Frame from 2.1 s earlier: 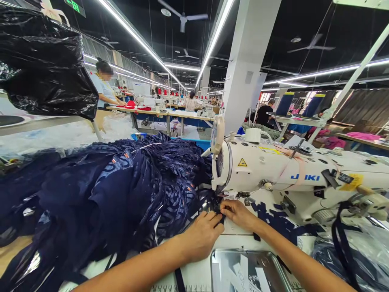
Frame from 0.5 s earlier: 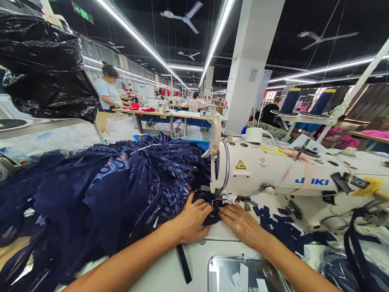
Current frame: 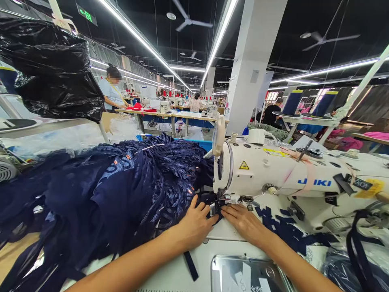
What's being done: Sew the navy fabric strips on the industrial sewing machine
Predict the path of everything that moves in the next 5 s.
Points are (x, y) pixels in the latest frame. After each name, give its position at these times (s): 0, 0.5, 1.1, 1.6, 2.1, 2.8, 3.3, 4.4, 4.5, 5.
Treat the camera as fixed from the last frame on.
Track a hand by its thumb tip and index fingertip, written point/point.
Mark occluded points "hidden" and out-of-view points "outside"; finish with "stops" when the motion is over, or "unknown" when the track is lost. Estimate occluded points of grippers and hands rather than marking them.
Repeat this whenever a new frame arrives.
left hand: (213, 228)/(218, 217) (212, 225)/(218, 213) (214, 218)/(218, 209) (208, 214)/(213, 211) (212, 225)/(218, 217) (208, 223)/(218, 216) (207, 217)/(218, 213) (206, 208)/(214, 200) (206, 208)/(214, 200) (208, 204)/(214, 201)
right hand: (231, 216)/(221, 213) (233, 214)/(221, 210) (233, 211)/(221, 207) (225, 218)/(218, 213) (228, 216)/(219, 217) (228, 218)/(220, 216) (225, 218)/(220, 213) (229, 205)/(222, 206) (227, 206)/(223, 207) (225, 206)/(223, 207)

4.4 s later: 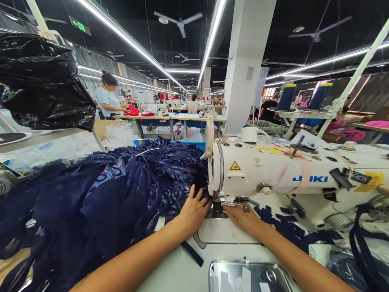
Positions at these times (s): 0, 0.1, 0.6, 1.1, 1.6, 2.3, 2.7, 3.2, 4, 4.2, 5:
navy fabric strip: (217, 208) (217, 209) (217, 208) (216, 207) (175, 244) hidden hidden hidden hidden hidden hidden
navy fabric strip: (192, 253) (192, 253) (192, 253) (192, 253) (192, 253) (192, 253) (195, 242) (229, 257) (215, 227) (213, 224) (209, 221)
left hand: (204, 212)/(212, 203) (204, 212)/(211, 203) (205, 207)/(212, 204) (206, 206)/(212, 201) (164, 223)/(170, 226) (163, 244)/(167, 258) (174, 246)/(182, 256) (212, 261)/(211, 274) (211, 249)/(218, 241) (207, 251)/(217, 237) (207, 244)/(214, 239)
right hand: (226, 208)/(220, 209) (225, 208)/(221, 209) (222, 208)/(221, 210) (224, 208)/(221, 210) (235, 215)/(227, 217) (246, 233)/(248, 240) (321, 286)/(311, 290) (241, 223)/(236, 228) (230, 227)/(229, 232) (226, 221)/(224, 224) (221, 216)/(222, 221)

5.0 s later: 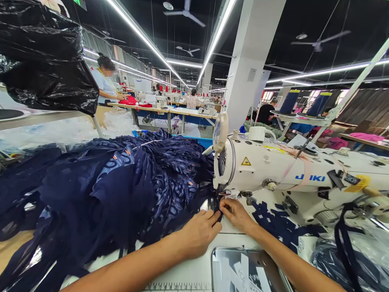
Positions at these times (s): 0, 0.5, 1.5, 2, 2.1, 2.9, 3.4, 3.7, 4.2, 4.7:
navy fabric strip: (218, 210) (218, 212) (218, 207) (219, 206) (221, 205) (222, 202) (222, 202) (223, 200) (222, 200) (219, 200)
left hand: (209, 232)/(216, 229) (214, 235)/(216, 229) (209, 234)/(218, 227) (214, 230)/(219, 224) (215, 227)/(220, 221) (219, 221)/(221, 216) (219, 217)/(221, 213) (211, 217)/(217, 216) (209, 212)/(217, 209) (208, 216)/(217, 212)
right hand: (221, 208)/(222, 213) (229, 209)/(223, 211) (223, 208)/(222, 212) (227, 214)/(218, 212) (230, 212)/(219, 209) (231, 210)/(219, 205) (231, 208)/(220, 201) (228, 209)/(220, 204) (227, 210)/(219, 207) (227, 212)/(218, 211)

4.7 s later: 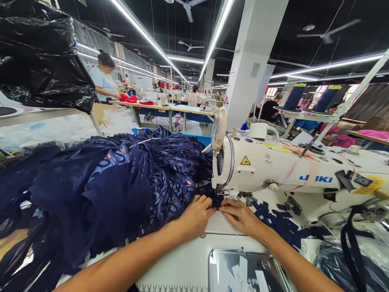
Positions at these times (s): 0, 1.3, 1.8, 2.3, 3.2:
left hand: (206, 216)/(215, 212) (204, 209)/(216, 209) (208, 203)/(208, 203) (205, 202)/(211, 195) (207, 198)/(212, 196)

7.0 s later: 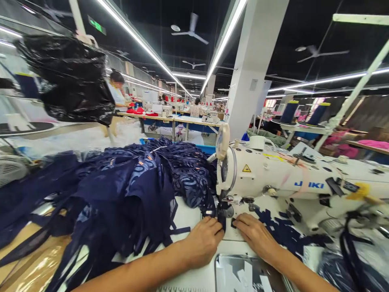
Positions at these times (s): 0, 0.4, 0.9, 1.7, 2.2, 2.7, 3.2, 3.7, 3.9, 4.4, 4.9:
navy fabric strip: (221, 221) (224, 220) (222, 215) (221, 216) (222, 215) (222, 215) (223, 215) (223, 212) (223, 213) (224, 211) (221, 208)
small navy fabric tab: (234, 223) (227, 216) hidden hidden hidden hidden hidden hidden hidden hidden hidden
left hand: (218, 242)/(222, 237) (218, 242)/(223, 237) (219, 241)/(221, 238) (218, 235)/(223, 231) (218, 234)/(224, 229) (219, 233)/(225, 227) (221, 232)/(225, 226) (219, 229)/(224, 223) (219, 227)/(225, 221) (217, 225)/(226, 219) (214, 219)/(221, 215)
right hand: (238, 227)/(233, 231) (232, 220)/(230, 223) (227, 216)/(227, 220) (231, 221)/(224, 219) (232, 219)/(224, 217) (235, 218)/(223, 215) (236, 216)/(223, 213) (237, 215)/(224, 211) (237, 214)/(224, 210) (234, 212)/(224, 209) (230, 219)/(222, 214)

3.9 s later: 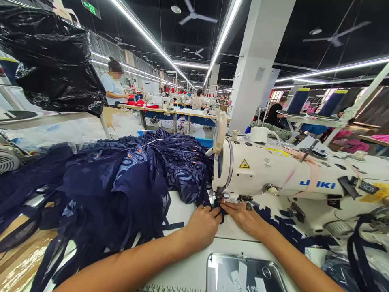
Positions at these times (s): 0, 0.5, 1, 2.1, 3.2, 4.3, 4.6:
left hand: (214, 224)/(220, 217) (212, 222)/(221, 216) (208, 216)/(216, 212) (204, 213)/(217, 210) (206, 204)/(213, 198) (208, 200)/(214, 195) (208, 210)/(212, 204)
right hand: (234, 211)/(220, 206) (230, 209)/(220, 205) (226, 216)/(217, 210) (226, 216)/(218, 210) unknown

